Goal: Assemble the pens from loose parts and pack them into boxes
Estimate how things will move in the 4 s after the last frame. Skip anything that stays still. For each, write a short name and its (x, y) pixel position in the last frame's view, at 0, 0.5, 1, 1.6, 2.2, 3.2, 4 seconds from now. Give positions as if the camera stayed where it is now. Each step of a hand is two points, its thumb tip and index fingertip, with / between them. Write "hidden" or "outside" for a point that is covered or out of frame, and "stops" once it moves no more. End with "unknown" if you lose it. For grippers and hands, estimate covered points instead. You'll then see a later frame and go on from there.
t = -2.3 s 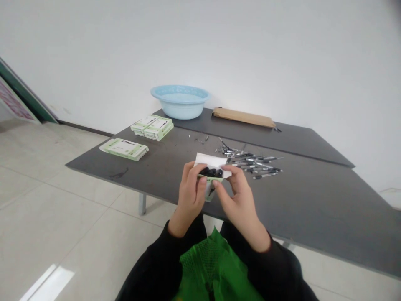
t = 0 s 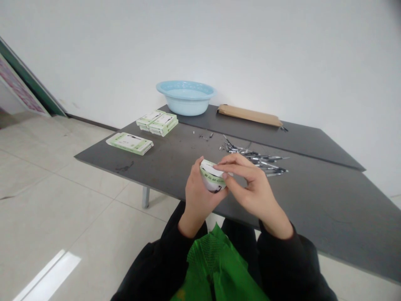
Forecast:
green and white pen box: (213, 176) (218, 178) (223, 181) (220, 179) (209, 175) (214, 176) (194, 170)
left hand: (224, 183)/(202, 158) (229, 186)/(209, 159) (230, 190)/(211, 161) (228, 186)/(209, 160) (224, 184)/(198, 156) (224, 184)/(214, 167) (204, 176)/(184, 160)
right hand: (227, 176)/(212, 172) (221, 168)/(204, 162) (219, 168)/(212, 171) (211, 167)/(202, 169) (207, 167)/(201, 169) (227, 186)/(219, 180) (231, 198)/(224, 198)

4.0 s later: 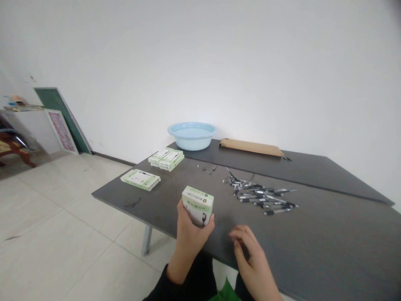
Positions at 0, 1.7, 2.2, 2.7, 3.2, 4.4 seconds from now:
green and white pen box: (198, 207) (161, 151) stops
green and white pen box: (140, 179) (140, 179) (143, 175) (153, 180) (163, 186) (161, 187)
left hand: (208, 213)/(188, 196) (162, 141)/(148, 135) (157, 182)/(147, 175) unknown

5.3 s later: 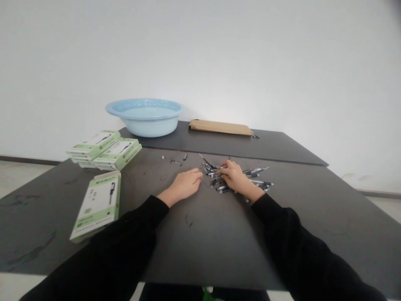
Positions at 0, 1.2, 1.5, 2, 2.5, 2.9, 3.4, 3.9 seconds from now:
clear pen barrel with black grip: hidden (190, 163) (189, 161) (196, 174) (202, 180) (213, 183) stops
thin ink refill: hidden hidden (205, 144) (221, 169) (232, 168) (253, 159) stops
left hand: (199, 179)/(200, 184) (197, 161)/(196, 169) (199, 162)/(197, 168) (208, 170)/(204, 177) (214, 174)/(210, 182) (217, 178)/(220, 189) (218, 179)/(218, 192) (218, 180)/(219, 194)
right hand: (225, 175)/(216, 174) (205, 160)/(206, 161) (211, 149)/(209, 152) (223, 171)/(219, 172) (219, 167)/(215, 172) (243, 155)/(237, 168) (239, 159)/(233, 171) (239, 159)/(234, 172)

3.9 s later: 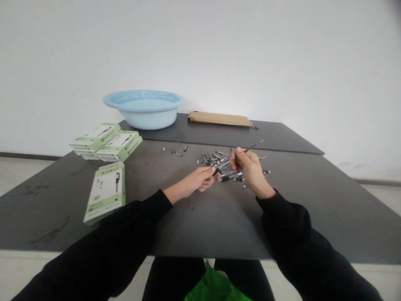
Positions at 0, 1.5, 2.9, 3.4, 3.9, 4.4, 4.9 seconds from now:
clear pen barrel with black grip: (213, 173) (187, 155) (207, 166) (209, 165) (209, 164) (210, 165) (192, 147)
small silver pen tip: hidden hidden (218, 161) (227, 154) (225, 155) (224, 154) (203, 133)
left hand: (217, 168)/(218, 181) (191, 147)/(194, 156) (213, 168)/(212, 173) (207, 161)/(213, 172) (206, 162)/(206, 167) (209, 165)/(214, 170) (191, 151)/(194, 154)
right hand: (237, 147)/(233, 159) (201, 163)/(198, 166) (217, 162)/(215, 161) (225, 153)/(224, 154) (225, 153)/(223, 153) (225, 154)/(224, 154) (214, 156)/(213, 151)

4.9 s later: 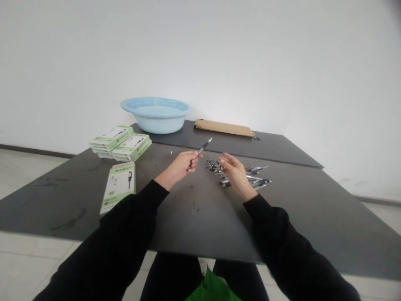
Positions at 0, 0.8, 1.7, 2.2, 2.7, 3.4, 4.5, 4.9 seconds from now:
clear pen barrel with black grip: (199, 152) (179, 141) (203, 168) (204, 167) (204, 168) (169, 163) (167, 169) (167, 169)
small silver pen tip: (211, 140) (193, 132) hidden hidden hidden hidden hidden hidden
clear pen cap: hidden (187, 163) (222, 164) (220, 165) (217, 168) (179, 156) stops
clear pen barrel with black grip: hidden hidden hidden hidden hidden (227, 180) (187, 169) (188, 169)
left hand: (199, 155)/(201, 158) (179, 144)/(182, 146) (203, 168)/(205, 172) (204, 167)/(207, 171) (206, 169)/(207, 172) (163, 171)/(162, 169) (191, 176)/(195, 177) (190, 180)/(195, 179)
right hand: (219, 161)/(218, 156) (190, 163)/(185, 160) (225, 164)/(224, 164) (224, 164)/(223, 164) (219, 167)/(219, 167) (231, 181)/(227, 181) (212, 161)/(208, 151) (233, 158)/(238, 161)

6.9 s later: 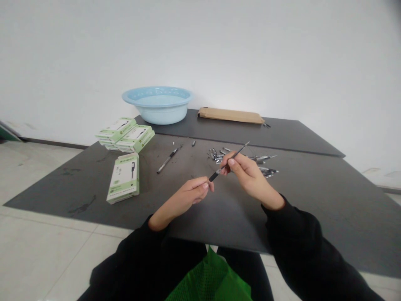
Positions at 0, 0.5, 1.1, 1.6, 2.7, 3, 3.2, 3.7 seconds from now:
clear pen barrel with black grip: (210, 180) (190, 165) (187, 165) (201, 173) (213, 164) (219, 162) (217, 166) (217, 165)
small silver pen tip: hidden hidden hidden (217, 160) (230, 159) (235, 151) stops
left hand: (209, 184)/(213, 193) (190, 168)/(195, 174) (188, 169)/(193, 175) (200, 177)/(203, 180) (219, 167)/(217, 167) (225, 157)/(223, 160) (223, 161)/(223, 164) (221, 160)/(218, 161)
right hand: (229, 160)/(221, 167) (225, 147)/(220, 147) (211, 148)/(210, 149) (219, 160)/(216, 160) (230, 159)/(227, 158) (235, 151)/(234, 153) stops

